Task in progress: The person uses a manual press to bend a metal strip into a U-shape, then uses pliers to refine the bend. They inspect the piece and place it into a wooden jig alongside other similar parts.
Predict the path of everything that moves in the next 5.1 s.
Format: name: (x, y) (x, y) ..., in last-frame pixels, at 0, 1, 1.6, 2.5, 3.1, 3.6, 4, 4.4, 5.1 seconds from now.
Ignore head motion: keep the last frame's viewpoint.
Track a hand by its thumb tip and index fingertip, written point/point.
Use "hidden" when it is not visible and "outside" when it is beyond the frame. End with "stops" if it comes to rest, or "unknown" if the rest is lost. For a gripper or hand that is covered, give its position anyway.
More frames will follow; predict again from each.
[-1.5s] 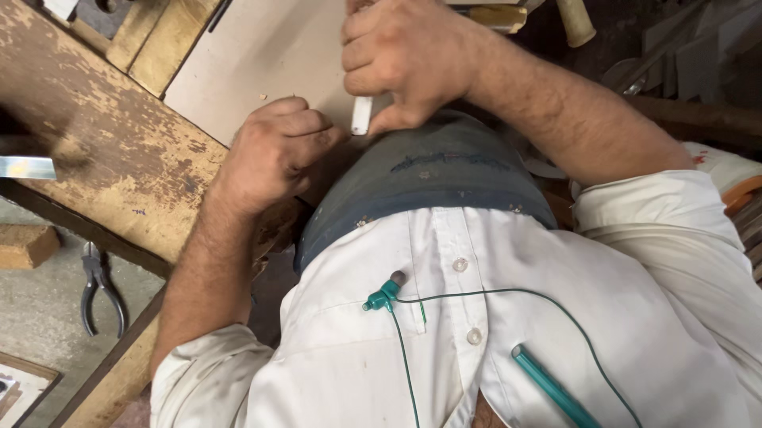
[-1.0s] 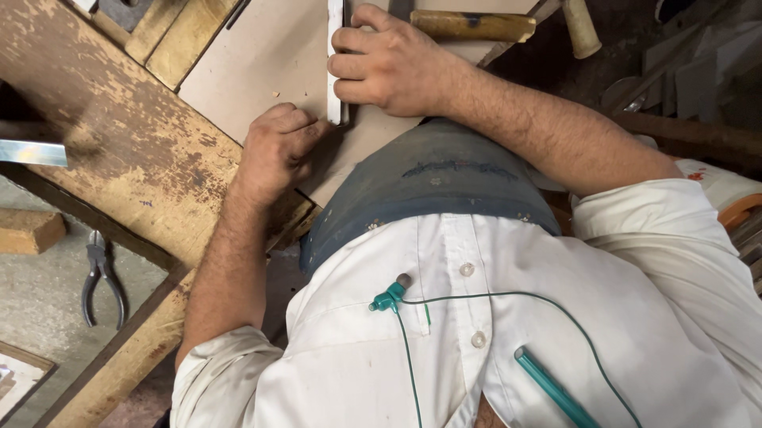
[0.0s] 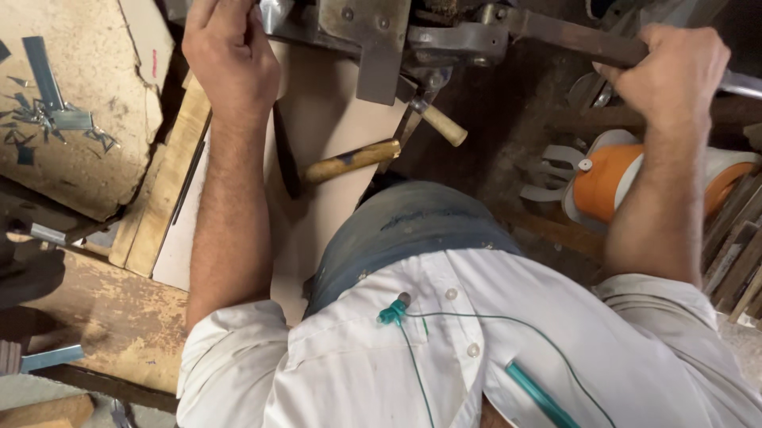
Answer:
bent dark metal strip: (247, 54) (276, 17) outside (181, 4) (222, 18) (181, 105) (217, 136) (230, 139) (210, 133)
white-faced wooden template strip: (223, 110) (223, 110) (223, 110) (223, 110) (223, 110) (223, 110) (261, 123) (281, 132) (270, 127)
long steel press lever: (619, 49) (639, 43) (644, 1) (625, 4) outside stops
left hand: (249, 5)/outside (276, 28)/(274, 2) (243, 38)/(237, 14) (240, 29)/(238, 7) (248, 112)/(258, 98) (173, 168)/(157, 145) (187, 151)/(172, 147) (192, 144)/(186, 143) (190, 134)/(170, 124)
right hand: (600, 65)/(636, 55) (669, 70)/(677, 54) (648, 29)/(654, 13) (605, 35)/(620, 27) (459, 1)/outside (219, 69)/(210, 47) (228, 104)/(215, 96) (268, 115)/(250, 107) (273, 125)/(245, 113)

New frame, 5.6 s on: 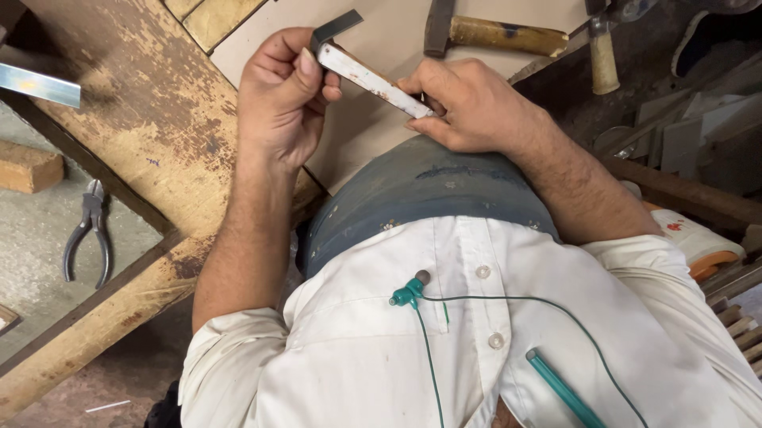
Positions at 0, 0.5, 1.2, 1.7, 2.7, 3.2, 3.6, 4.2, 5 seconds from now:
bent dark metal strip: (333, 38) (347, 34) (431, 28) outside outside outside outside outside (621, 43)
white-faced wooden template strip: (375, 82) (387, 83) (477, 115) (649, 242) stops
long steel press lever: outside outside outside outside outside outside outside (753, 193) outside
left hand: (312, 50)/(317, 39) (329, 49)/(334, 48) (444, 47)/(437, 37) outside outside outside outside (480, 4)/(501, 15) (620, 67)/(607, 34)
right hand: (411, 129)/(407, 88) (411, 134)/(411, 94) (481, 144)/(493, 114) unknown

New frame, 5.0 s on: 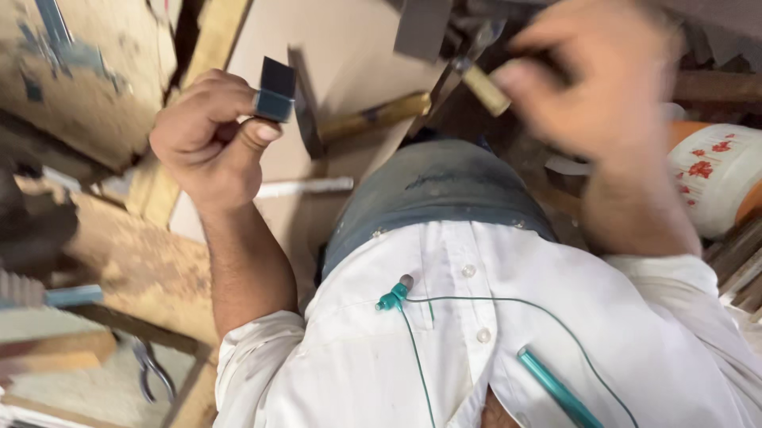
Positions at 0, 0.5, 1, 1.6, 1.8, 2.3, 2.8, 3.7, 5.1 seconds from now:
bent dark metal strip: (269, 105) (222, 129) (257, 103) (247, 94) (245, 93) (253, 90) (257, 98) (253, 112) outside
white-faced wooden template strip: (304, 187) (278, 135) (231, 97) (227, 93) (225, 93) (227, 91) (222, 96) (220, 118) (300, 184)
left hand: (281, 121)/(255, 104) (169, 100)/(187, 97) (208, 73)/(219, 77) (198, 71)/(203, 58) (203, 68)/(206, 55) (210, 62)/(215, 55) (209, 67)/(207, 58) (203, 79)/(217, 82) outside
right hand: (514, 97)/(533, 61) (327, 145)/(321, 127) (272, 124)/(273, 87) (292, 146)/(263, 74) (295, 151)/(259, 75) (293, 144)/(260, 69) (302, 149)/(260, 78) (316, 160)/(271, 101) (552, 46)/(589, 8)

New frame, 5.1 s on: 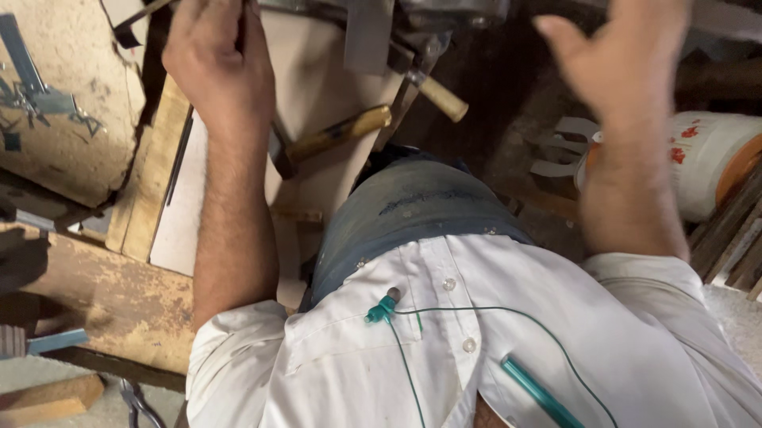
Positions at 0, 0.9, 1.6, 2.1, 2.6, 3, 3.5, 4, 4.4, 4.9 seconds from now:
bent dark metal strip: (161, 6) (193, 20) (199, 41) (196, 46) (235, 97) (235, 180) (250, 204) (288, 178) (291, 183) (286, 172)
white-faced wooden template strip: (295, 215) (295, 215) (295, 215) (295, 215) (295, 215) (295, 215) (202, 219) (213, 202) (223, 195) (209, 204)
long steel press lever: (714, 19) (644, 64) (628, 72) (626, 60) (657, 14) hidden hidden hidden hidden hidden
left hand: (248, 3)/outside (262, 18)/outside (261, 31)/(261, 13) (259, 35)/(261, 14) (278, 84)/(272, 63) (255, 231)/(273, 223) (262, 236)/(243, 232) (265, 202)/(255, 203) (263, 196)/(257, 198) (257, 183)/(241, 179)
right hand: (546, 35)/outside (629, 84)/(657, 66) (617, 86)/(637, 71) (607, 84)/(631, 70) (614, 63)/(650, 28) (353, 187)/(345, 168) (311, 163)/(296, 155) (332, 158)/(298, 125) (342, 156)/(307, 123) (331, 159)/(317, 145)

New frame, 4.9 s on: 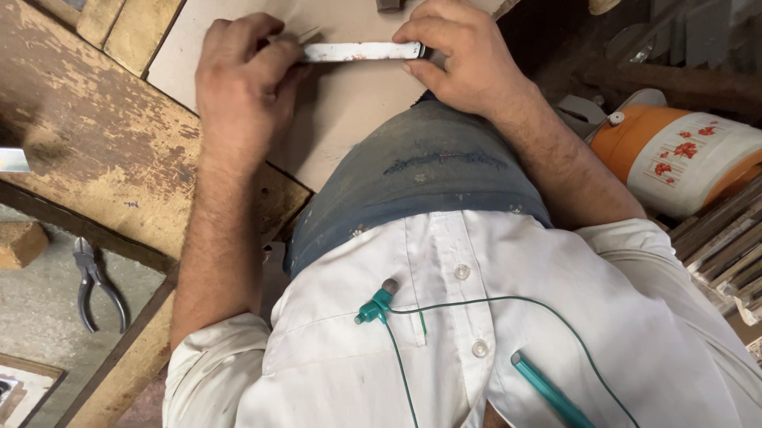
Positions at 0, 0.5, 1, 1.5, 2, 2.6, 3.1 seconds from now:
bent dark metal strip: (351, 62) (348, 57) (358, 80) (346, 73) (308, 34) (306, 18) (307, 12)
white-faced wooden template strip: (360, 51) (358, 50) (366, 70) (357, 62) (356, 61) (361, 52) (367, 51)
left hand: (307, 61)/(292, 46) (300, 36)/(281, 26) (316, 74)/(304, 60) (313, 64)/(298, 33) (285, 47)/(287, 16) (283, 18)/(287, 25) (287, 6)/(291, 16)
right hand: (406, 68)/(403, 42) (405, 71)/(391, 45) (403, 78)/(395, 53) (413, 81)/(397, 53) (407, 93)/(375, 52) (403, 88)/(377, 40) (392, 88)/(389, 44)

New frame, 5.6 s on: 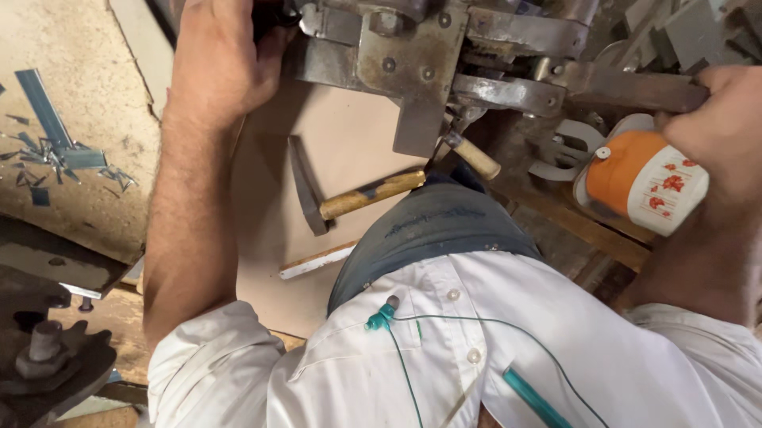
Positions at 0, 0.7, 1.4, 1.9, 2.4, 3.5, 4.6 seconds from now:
bent dark metal strip: hidden (246, 19) (218, 60) (203, 75) (213, 50) (252, 57) (239, 44)
white-faced wooden template strip: (319, 259) (319, 259) (319, 259) (286, 40) (233, 45) (254, 50) (251, 51)
long steel press lever: (673, 92) (647, 79) hidden hidden hidden hidden hidden
right hand: (656, 113)/(671, 80) (626, 103)/(654, 81) (336, 138)/(316, 99) (301, 76)/(297, 45) (241, 86)/(239, 44) (301, 98)/(260, 36) (306, 90)/(256, 39)

